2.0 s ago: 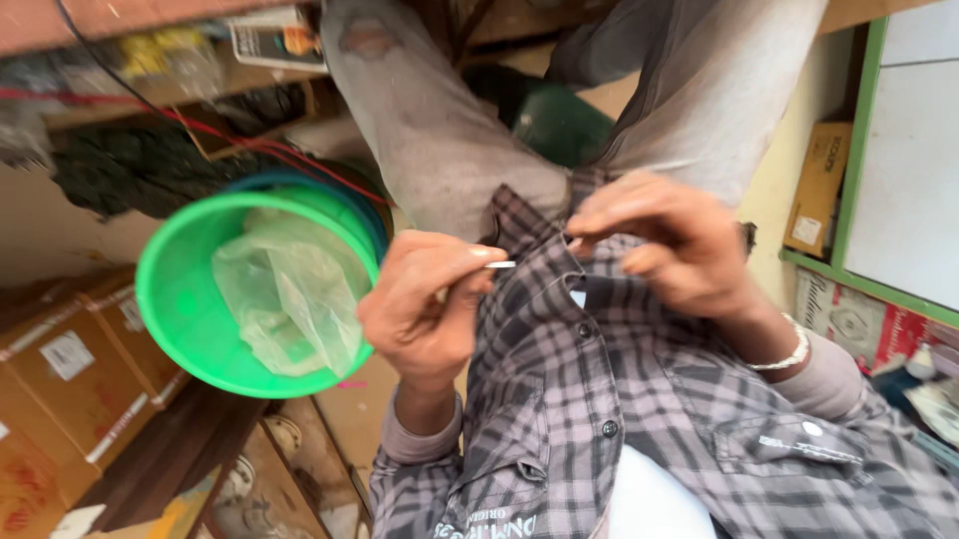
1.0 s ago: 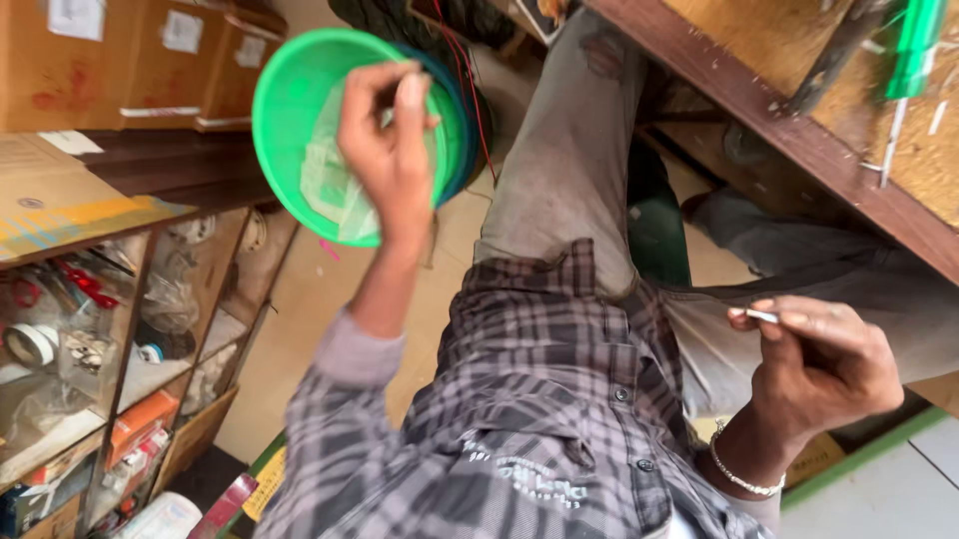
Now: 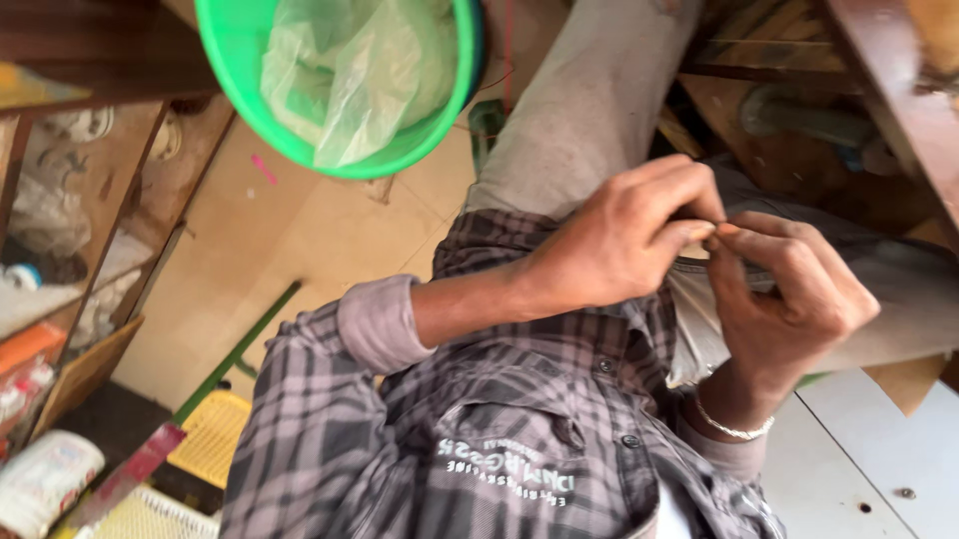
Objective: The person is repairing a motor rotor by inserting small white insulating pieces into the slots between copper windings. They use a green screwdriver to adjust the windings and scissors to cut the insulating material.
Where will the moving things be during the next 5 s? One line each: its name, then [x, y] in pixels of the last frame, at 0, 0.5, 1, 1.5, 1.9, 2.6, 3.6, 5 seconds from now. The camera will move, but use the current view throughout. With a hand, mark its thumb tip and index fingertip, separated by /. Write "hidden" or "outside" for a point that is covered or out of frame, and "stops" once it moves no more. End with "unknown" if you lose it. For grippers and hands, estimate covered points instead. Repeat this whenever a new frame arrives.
small white insulating piece: [715, 228] [732, 206] [736, 205] [759, 238] outside outside outside outside
left hand: [712, 224]/[707, 213] [735, 207]/[739, 205] [758, 212]/[775, 200] [779, 254]/[801, 238] outside outside outside outside
right hand: [720, 226]/[734, 237] [727, 205]/[745, 202] [708, 205]/[723, 198] [747, 244]/[731, 236] outside outside outside outside

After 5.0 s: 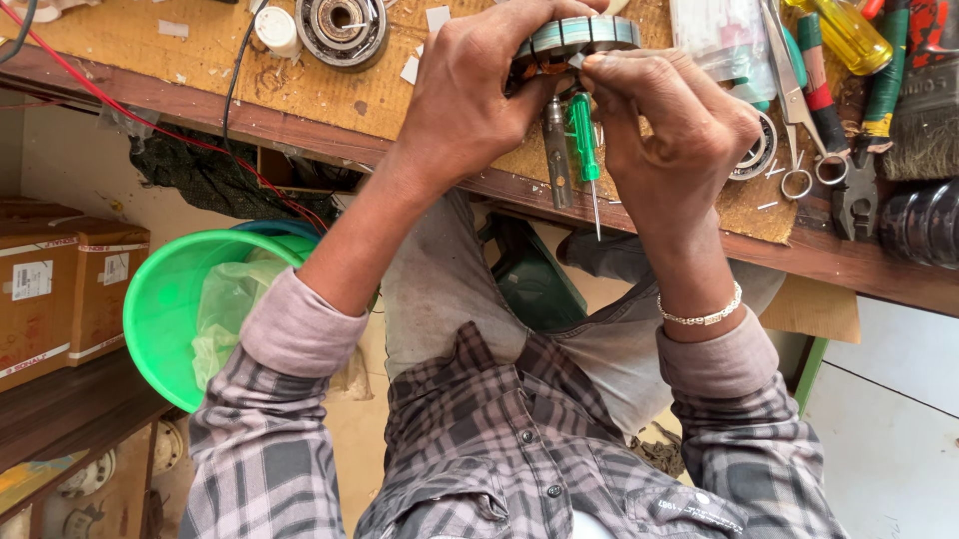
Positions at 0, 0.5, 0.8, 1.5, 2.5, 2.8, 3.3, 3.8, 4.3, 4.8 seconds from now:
motor rotor with copper windings: [572, 43] [533, 51] [560, 62] [579, 68] [577, 58] [552, 69] [556, 100] [566, 100] [561, 93] [552, 89]
small white insulating piece: [577, 61] [574, 61] [578, 75] [585, 78] [561, 76] [543, 95] [554, 121] hidden hidden hidden
left hand: [568, 69]/[586, 7] [547, 75]/[543, 37] [554, 89]/[561, 45] [560, 93]/[572, 40] [553, 97]/[537, 59] [534, 108]/[548, 53] [528, 125]/[553, 69] [571, 138]/[559, 60] [575, 125]/[546, 64] [576, 115]/[549, 59]
right hand: [594, 65]/[598, 57] [610, 72]/[601, 65] [604, 80]/[608, 79] [620, 97]/[599, 83] [579, 75]/[561, 68] [561, 102]/[565, 85] [552, 130]/[582, 50] [554, 126]/[593, 52] [552, 121]/[594, 51] [565, 116]/[591, 46]

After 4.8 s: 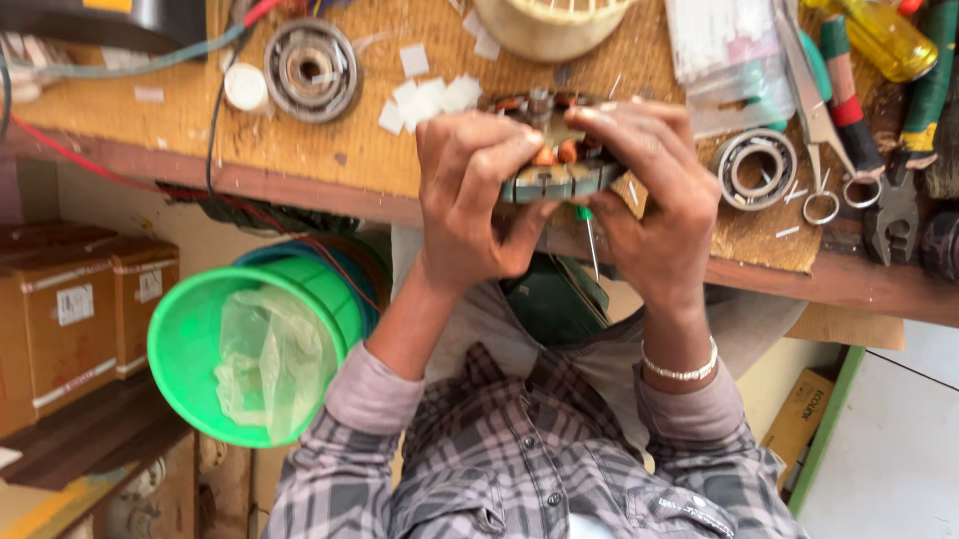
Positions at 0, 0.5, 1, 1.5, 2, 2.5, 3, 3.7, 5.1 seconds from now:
motor rotor with copper windings: [548, 150] [550, 135] [547, 131] [560, 140] [552, 136] [554, 132] [554, 133] [550, 140] [580, 140]
green screwdriver: [584, 216] [584, 216] [584, 216] [584, 216] [630, 202] [834, 177] [728, 198] [675, 189] [695, 276]
left hand: [571, 191]/[537, 136] [568, 183]/[544, 141] [562, 174]/[534, 137] [565, 184]/[530, 141] [563, 185]/[533, 139] [561, 186]/[532, 137] [560, 186]/[532, 136] [541, 200]/[559, 151] [576, 185]/[571, 141]
right hand: [562, 182]/[587, 112] [581, 160]/[587, 137] [574, 156]/[586, 133] [589, 203]/[651, 107] [640, 228]/[643, 176] [867, 209]/[924, 166] [722, 206]/[947, 193] [675, 196]/[801, 166] [671, 251]/[745, 253]

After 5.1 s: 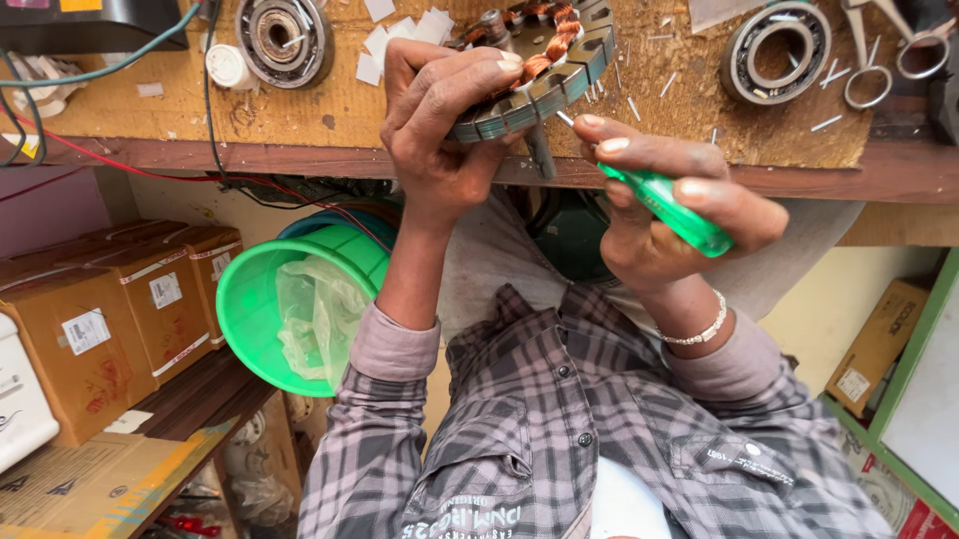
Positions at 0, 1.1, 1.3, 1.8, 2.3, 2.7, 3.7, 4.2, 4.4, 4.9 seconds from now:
motor rotor with copper windings: [524, 67] [544, 71] [556, 78] [567, 76] [534, 102] [527, 101] [524, 78] [514, 101] stops
green screwdriver: [647, 195] [729, 162] [705, 175] [663, 225] hidden hidden hidden hidden hidden hidden
metal scissors: [877, 22] [877, 22] [877, 22] [877, 22] [877, 22] [877, 22] [877, 22] outside [871, 83] [834, 276]
small white insulating piece: hidden hidden hidden hidden hidden hidden hidden hidden [376, 126] [472, 227]
left hand: [534, 118]/[511, 70] [503, 106]/[541, 55] [511, 111]/[553, 55] [527, 107]/[568, 59] [525, 134]/[525, 77] [524, 130]/[500, 86] [548, 178]/[505, 30] [423, 120]/[358, 57] [421, 174]/[368, 124] [458, 224]/[455, 202]
right hand: [630, 172]/[712, 159] [693, 164]/[804, 129] [671, 170]/[767, 139] [631, 207]/[677, 192] unknown

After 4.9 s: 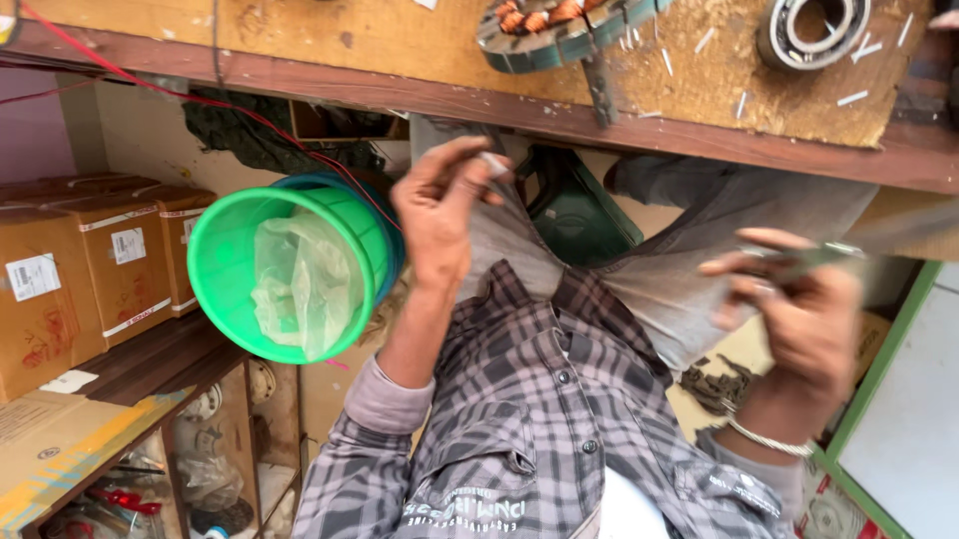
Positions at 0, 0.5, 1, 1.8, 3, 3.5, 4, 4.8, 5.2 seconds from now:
metal scissors: [839, 250] [606, 230] [597, 226] [587, 228] [766, 219] [868, 105] [957, 86] stops
small white insulating piece: [496, 165] [589, 182] [578, 186] [555, 191] [495, 156] [545, 197] [572, 214] [575, 218] [591, 193]
left hand: [482, 159]/[481, 137] [583, 175]/[586, 171] [572, 177]/[576, 176] [544, 189]/[551, 177] [487, 168]/[495, 154] [534, 196]/[532, 193] [562, 214]/[559, 215] [559, 218]/[559, 212] [584, 213]/[581, 195]
right hand: [741, 283]/[747, 243] [606, 330]/[584, 268] [600, 323]/[585, 272] [583, 330]/[570, 267] [719, 263]/[738, 205] [730, 247]/[726, 199] [581, 224]/[589, 207] [578, 219]/[590, 211] [601, 192]/[604, 192]

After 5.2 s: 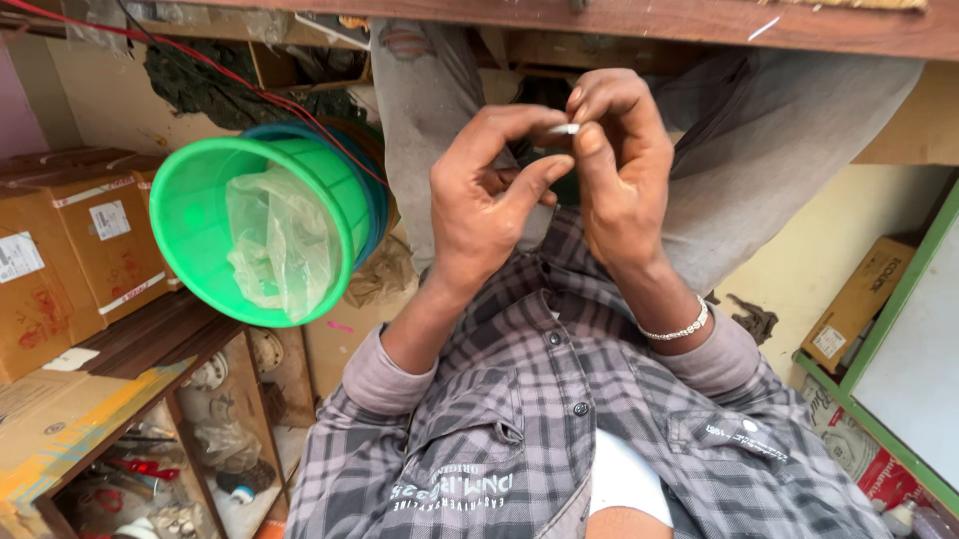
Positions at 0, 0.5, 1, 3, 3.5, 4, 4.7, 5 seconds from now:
small white insulating piece: [563, 130] [552, 147] [534, 193] outside outside outside outside outside
left hand: [557, 155]/[551, 134] [540, 158]/[539, 150] [522, 197]/[525, 189] outside outside outside outside unknown
right hand: [574, 128]/[579, 129] [563, 143]/[568, 135] [534, 201]/[553, 192] outside outside outside outside outside

